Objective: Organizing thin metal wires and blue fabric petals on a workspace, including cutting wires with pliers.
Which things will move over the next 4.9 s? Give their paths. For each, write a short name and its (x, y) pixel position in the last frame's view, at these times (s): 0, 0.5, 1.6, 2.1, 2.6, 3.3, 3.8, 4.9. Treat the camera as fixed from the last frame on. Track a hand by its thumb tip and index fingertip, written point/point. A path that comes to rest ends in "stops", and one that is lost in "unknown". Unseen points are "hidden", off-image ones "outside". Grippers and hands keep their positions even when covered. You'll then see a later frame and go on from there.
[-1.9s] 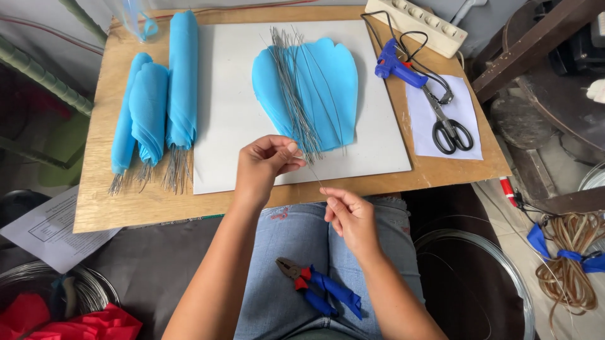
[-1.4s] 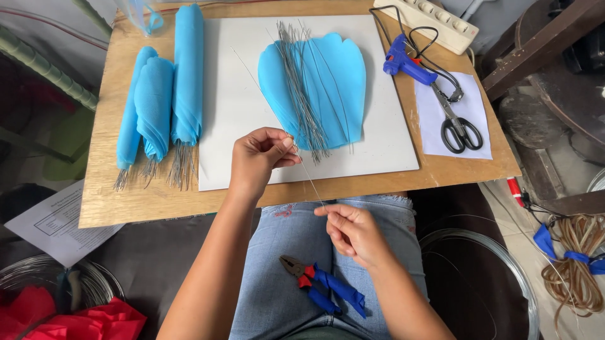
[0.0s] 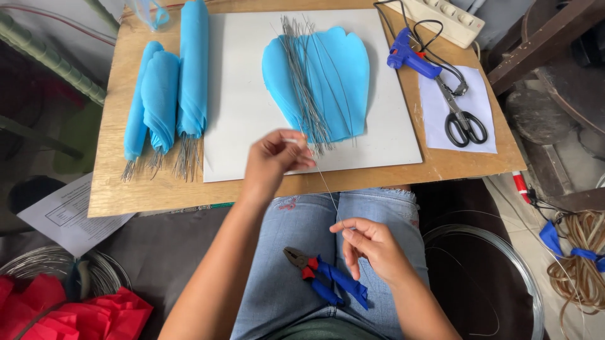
pliers with blue and red handles: (320, 273) (320, 273) (320, 273) (320, 273) (320, 273) (320, 273) (320, 273) (389, 229)
thin metal wire: (318, 168) (325, 174) (323, 173) (324, 176) (322, 175) (317, 169) (272, 182) (265, 235)
left hand: (307, 143)/(307, 143) (316, 145)/(316, 148) (318, 144)/(323, 139) (318, 143)/(324, 138) (319, 145)/(325, 140) (348, 163)/(353, 167) (304, 172)/(312, 172) (334, 203)/(341, 204)
right hand: (346, 233)/(331, 229) (341, 207)/(328, 200) (329, 193)/(323, 181) (327, 192)/(320, 181) (328, 192)/(322, 182) (390, 141)/(381, 144) (353, 243)/(358, 241) (384, 236)/(374, 238)

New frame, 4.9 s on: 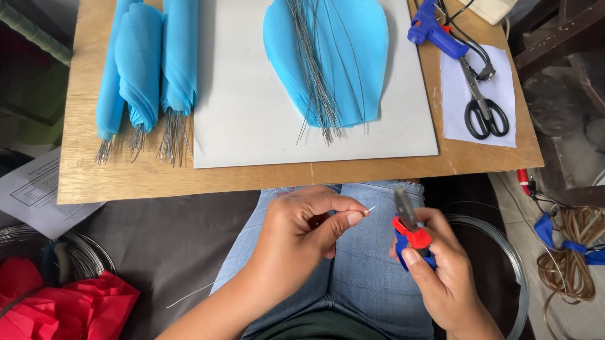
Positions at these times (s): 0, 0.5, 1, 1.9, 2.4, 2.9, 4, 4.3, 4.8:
pliers with blue and red handles: (414, 240) (401, 245) (407, 249) (405, 244) (409, 244) (413, 233) (414, 238) (408, 237) (405, 240)
thin metal wire: (274, 247) (275, 243) (274, 250) (278, 252) (281, 254) (288, 253) (289, 248) (278, 244) (280, 245)
left hand: (359, 214)/(366, 214) (354, 207)/(362, 208) (360, 213)/(368, 221) (370, 215)/(375, 223) (373, 217)/(377, 220) (371, 212)/(377, 212) (368, 206)/(371, 206) (363, 205)/(370, 196) (364, 205)/(370, 193)
right hand: (410, 250)/(394, 248) (400, 251)/(387, 253) (402, 256)/(395, 253) (414, 256)/(399, 254) (417, 257)/(395, 249) (411, 252)/(415, 251) (424, 243)/(396, 243) (415, 244)/(393, 239) (412, 246)/(388, 255)

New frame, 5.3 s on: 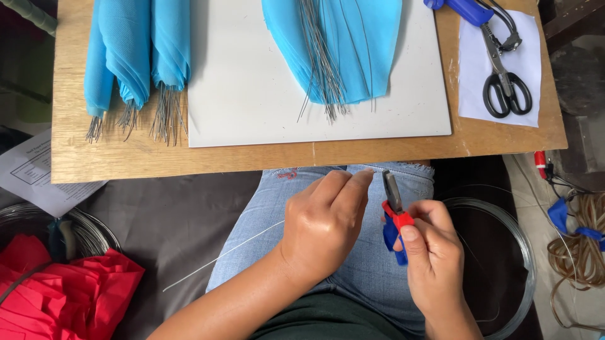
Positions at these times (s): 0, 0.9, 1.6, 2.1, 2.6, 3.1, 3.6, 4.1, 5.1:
pliers with blue and red handles: (400, 222) (397, 218) (402, 226) (412, 222) (421, 227) (426, 230) (446, 209) (427, 211) (408, 214)
thin metal wire: (272, 227) (274, 230) (278, 227) (287, 224) (291, 225) (290, 224) (298, 240) (296, 230) (278, 231)
left hand: (359, 180)/(368, 170) (363, 185)/(373, 173) (362, 192)/(376, 176) (378, 202)/(391, 197) (380, 208)/(397, 200) (382, 205)/(392, 198) (377, 202)/(393, 191) (370, 193)/(383, 186) (356, 181)/(371, 168)
right hand: (407, 226)/(385, 223) (406, 223)/(390, 229) (416, 228)/(391, 236) (420, 235)/(413, 235) (436, 239)/(423, 242) (441, 238)/(420, 240) (455, 214)/(433, 215) (437, 215)/(428, 236) (410, 224)/(406, 230)

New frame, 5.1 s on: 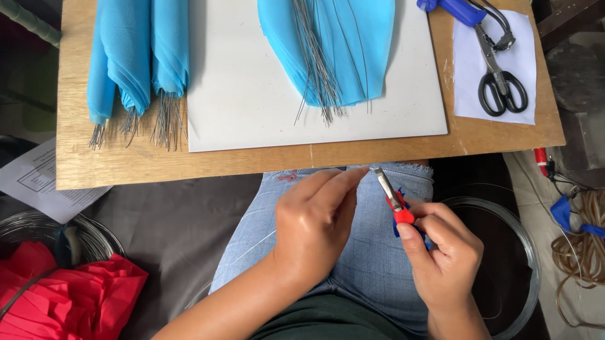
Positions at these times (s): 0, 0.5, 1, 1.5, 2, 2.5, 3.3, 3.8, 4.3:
pliers with blue and red handles: (401, 213) (395, 220) (403, 223) (415, 222) (456, 94) (466, 97) stops
thin metal wire: (274, 232) (276, 232) (274, 233) (283, 237) (294, 206) (296, 127) (199, 136) (286, 173) (264, 177)
left hand: (349, 182)/(363, 169) (349, 186)/(363, 173) (346, 190)/(365, 179) (352, 189)/(367, 184) (325, 129)/(338, 125) (247, 1)/outside (226, 142)/(209, 95) (288, 174)/(307, 178) (263, 171)/(280, 174)
right hand: (404, 223)/(401, 230) (405, 222)/(391, 238) (412, 221)/(412, 249) (424, 218)/(412, 239) (444, 93)/(464, 118) (326, 194)/(300, 193) (413, 209)/(399, 218) outside/(568, 191) (486, 287)/(475, 272)

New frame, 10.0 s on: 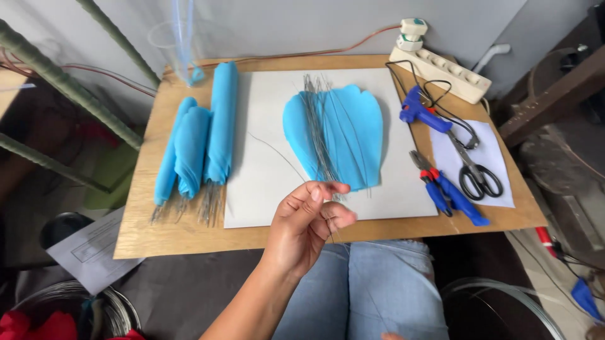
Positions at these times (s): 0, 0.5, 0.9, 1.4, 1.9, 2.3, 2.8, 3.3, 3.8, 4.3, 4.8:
thin metal wire: (310, 187) (308, 201) (298, 203) (286, 195) (264, 192) (249, 187) (251, 199) (267, 220) (271, 211) (275, 203) (284, 197)
thin metal wire: (354, 269) (339, 247) (314, 265) (315, 261) (326, 261) (332, 276) (328, 288) (320, 241) (322, 241) (314, 239) (317, 227)
left hand: (324, 195)/(332, 205) (309, 197)/(316, 205) (293, 182)/(275, 156) (276, 177)/(280, 175) (239, 167)/(246, 168) (287, 187)/(293, 171) (308, 217)/(307, 216) (313, 240)/(313, 239) (314, 234)/(317, 238) (314, 219)/(313, 227) (314, 205)/(313, 211)

